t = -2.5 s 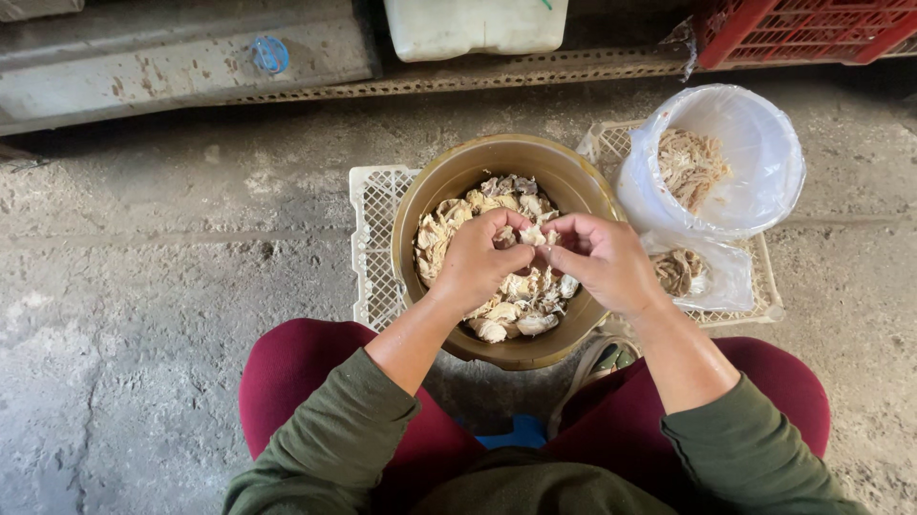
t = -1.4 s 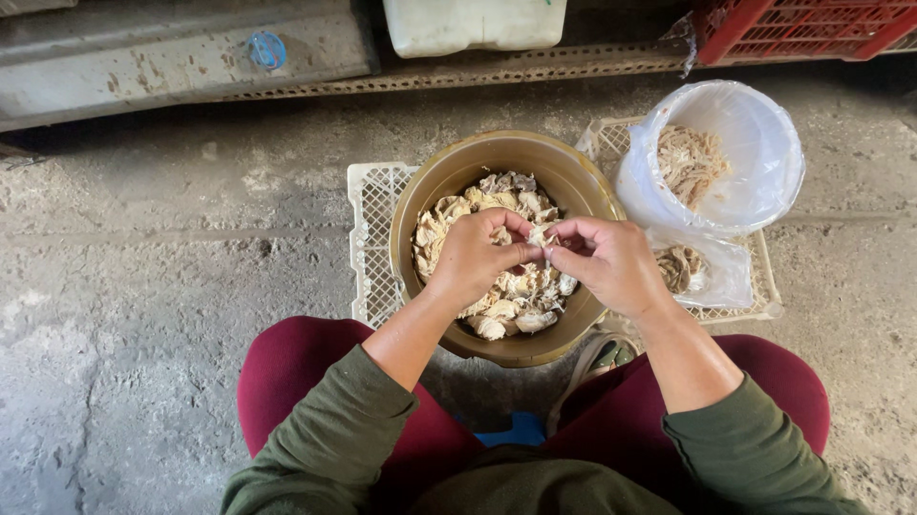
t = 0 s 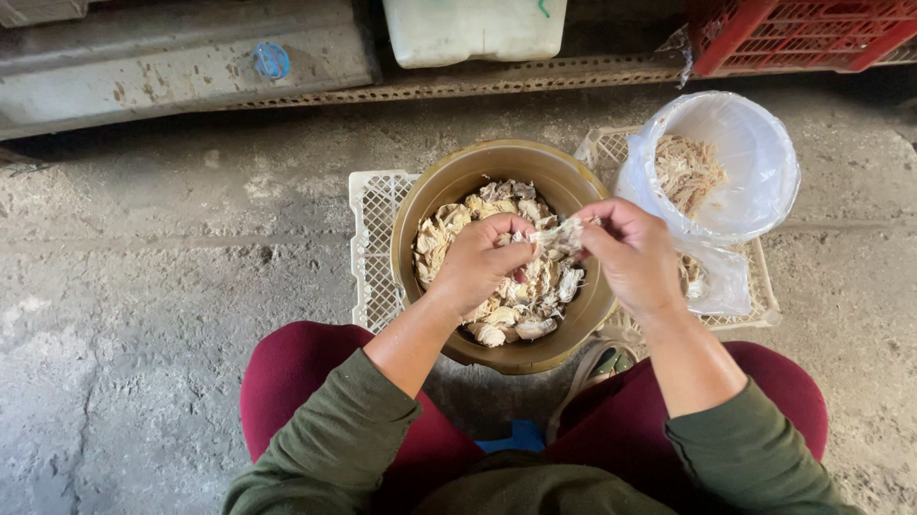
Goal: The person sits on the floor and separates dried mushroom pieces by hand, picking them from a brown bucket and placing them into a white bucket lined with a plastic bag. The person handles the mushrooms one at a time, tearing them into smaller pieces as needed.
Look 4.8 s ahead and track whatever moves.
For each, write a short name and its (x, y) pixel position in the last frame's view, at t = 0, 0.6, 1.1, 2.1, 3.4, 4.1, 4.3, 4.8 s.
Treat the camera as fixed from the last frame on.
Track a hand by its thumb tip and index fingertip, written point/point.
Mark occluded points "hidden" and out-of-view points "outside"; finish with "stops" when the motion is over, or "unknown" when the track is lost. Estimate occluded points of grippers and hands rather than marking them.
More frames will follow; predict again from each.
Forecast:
left hand: (534, 251)/(536, 249) (532, 246)/(536, 239) (533, 252)/(533, 251) (541, 244)/(534, 255) (535, 252)/(534, 228) (549, 269)/(544, 260) (543, 261)/(545, 252) (535, 245)/(540, 243)
right hand: (579, 230)/(572, 222) (544, 252)/(545, 224) (550, 253)/(547, 233) (541, 260)/(536, 234) (556, 247)/(537, 229) (560, 265)/(553, 258) (558, 255)/(555, 250) (552, 253)/(548, 234)

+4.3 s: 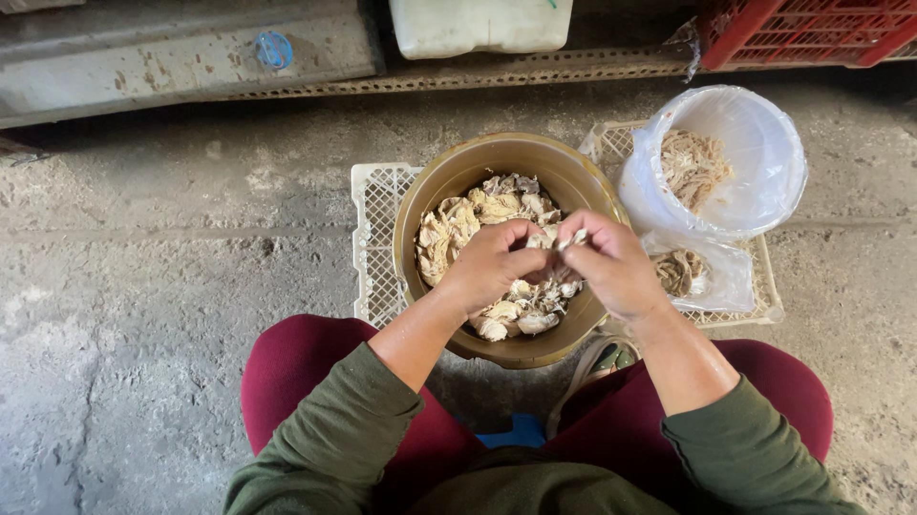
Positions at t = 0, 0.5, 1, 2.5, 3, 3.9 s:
left hand: (546, 258)/(548, 250) (538, 242)/(543, 241) (537, 241)/(542, 238) (539, 252)/(541, 253) (539, 245)/(539, 247) (544, 243)/(540, 240)
right hand: (562, 252)/(559, 247) (556, 250)/(552, 231) (567, 239)/(554, 226) (559, 257)/(556, 241) stops

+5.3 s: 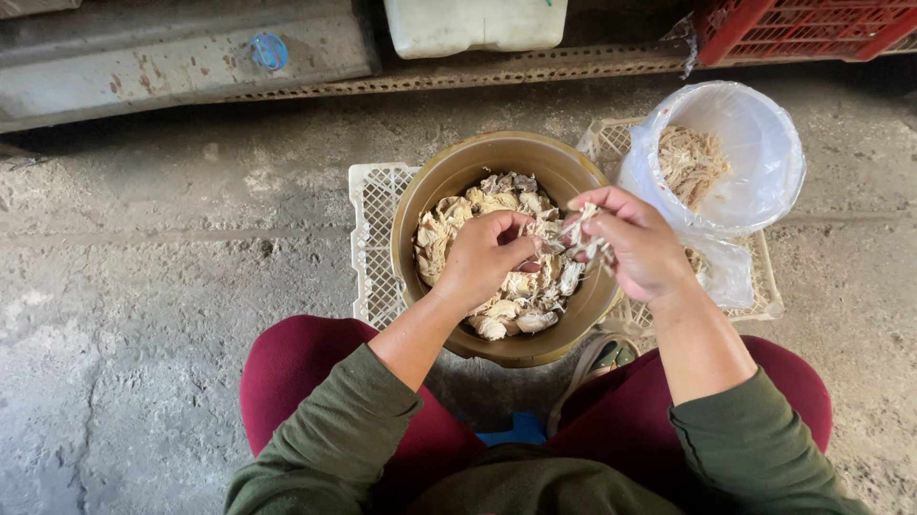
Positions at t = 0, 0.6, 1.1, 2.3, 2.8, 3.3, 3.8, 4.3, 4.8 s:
pale shredded mushroom piece: (579, 229) (553, 232) (550, 236) (820, 117) hidden hidden hidden hidden hidden
large beige mushroom piece: hidden hidden hidden hidden hidden hidden (483, 233) (479, 228) (502, 230)
left hand: (537, 238)/(539, 230) (528, 246)/(525, 229) (528, 242)/(524, 222) (521, 232)/(512, 215) (502, 219)/(498, 213) (480, 220)/(477, 218) (490, 239)/(493, 223) (479, 246)/(488, 211) (500, 247)/(500, 220)
right hand: (587, 224)/(575, 210) (564, 235)/(561, 239) (542, 254)/(545, 236) (788, 114)/(816, 101) (631, 171)/(627, 165) (502, 289)/(507, 263) (500, 252)/(495, 226) (517, 221)/(513, 210) (532, 216)/(535, 213)

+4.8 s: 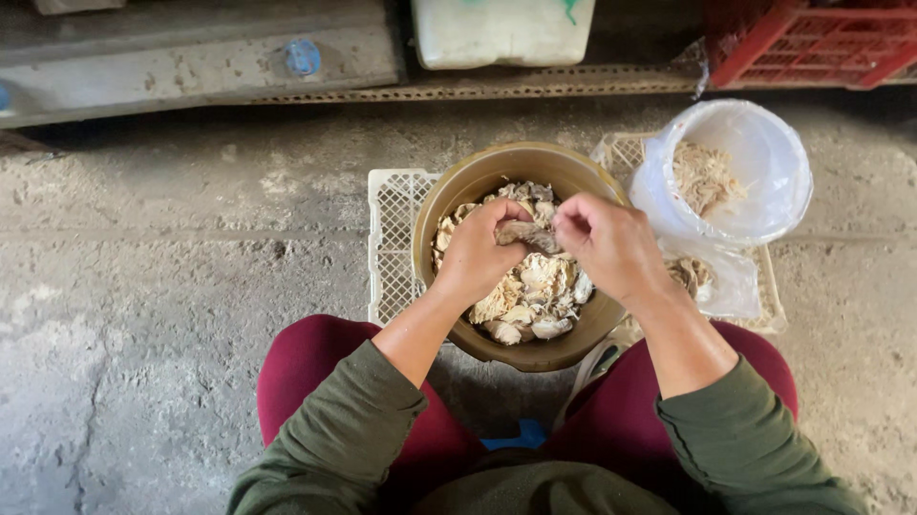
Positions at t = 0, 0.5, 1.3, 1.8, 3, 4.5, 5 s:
large beige mushroom piece: (527, 233) (490, 220) (576, 227) (581, 232) (568, 234) stops
left hand: (525, 249)/(526, 223) (509, 216)/(496, 203) (548, 240)/(551, 226) (555, 233)/(562, 221) (556, 243)/(558, 238) (569, 240)/(569, 221) (556, 229)/(559, 218)
right hand: (558, 221)/(560, 219) (587, 182)/(587, 165) (591, 240)/(590, 215) (586, 252)/(580, 224) (576, 250)/(573, 229) (590, 239)/(580, 221) (597, 242)/(594, 230)

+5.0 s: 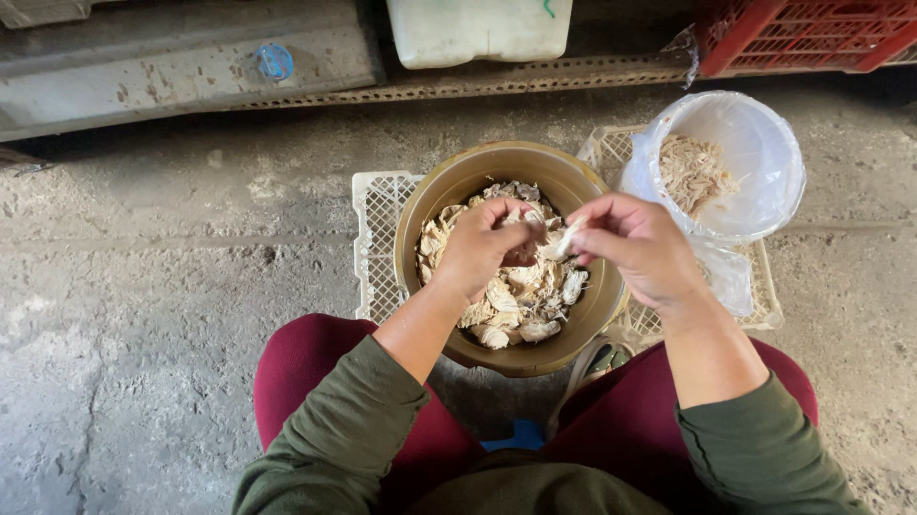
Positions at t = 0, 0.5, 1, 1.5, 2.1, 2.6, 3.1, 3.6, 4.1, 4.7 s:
large beige mushroom piece: (545, 230) (539, 228) (544, 227) (545, 229) (555, 231) (554, 230) (563, 230) (551, 227) (555, 228) (560, 227)
left hand: (535, 224)/(538, 213) (547, 236)/(546, 227) (542, 232)/(540, 216) (548, 234)/(544, 226) (544, 230)/(544, 230) (546, 236)/(544, 232) (545, 230)/(539, 233) (537, 239)/(545, 222) (541, 237)/(538, 222) (547, 245)/(547, 222)
right hand: (577, 235)/(573, 223) (555, 248)/(554, 239) (566, 236)/(564, 226) (558, 243)/(554, 230) (581, 222)/(576, 220) (557, 244)/(555, 232) (588, 218)/(573, 210) (544, 246)/(546, 217) (559, 243)/(561, 223) (567, 239)/(565, 216)

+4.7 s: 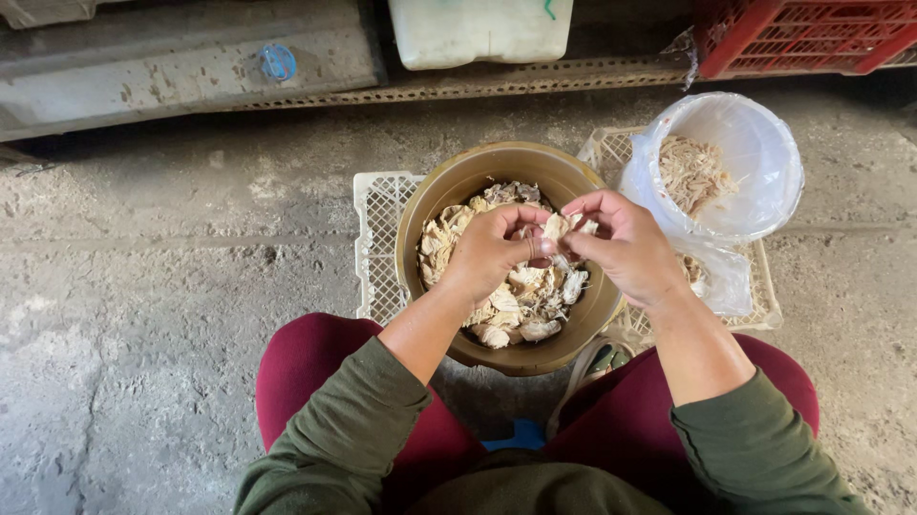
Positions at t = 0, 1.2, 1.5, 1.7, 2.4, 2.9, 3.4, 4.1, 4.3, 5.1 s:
large beige mushroom piece: (562, 226) (565, 229) (567, 229) (569, 224) (564, 229) (563, 235) (568, 231) (584, 223) (564, 224) (564, 229)
right hand: (569, 238)/(567, 215) (564, 248)/(560, 224) (562, 246)/(570, 231) (586, 223)/(584, 211) (574, 237)/(576, 226) (568, 253)/(572, 246) (593, 231)/(592, 220) (599, 214)/(599, 208) (581, 231)/(580, 229) (585, 225)/(580, 221)

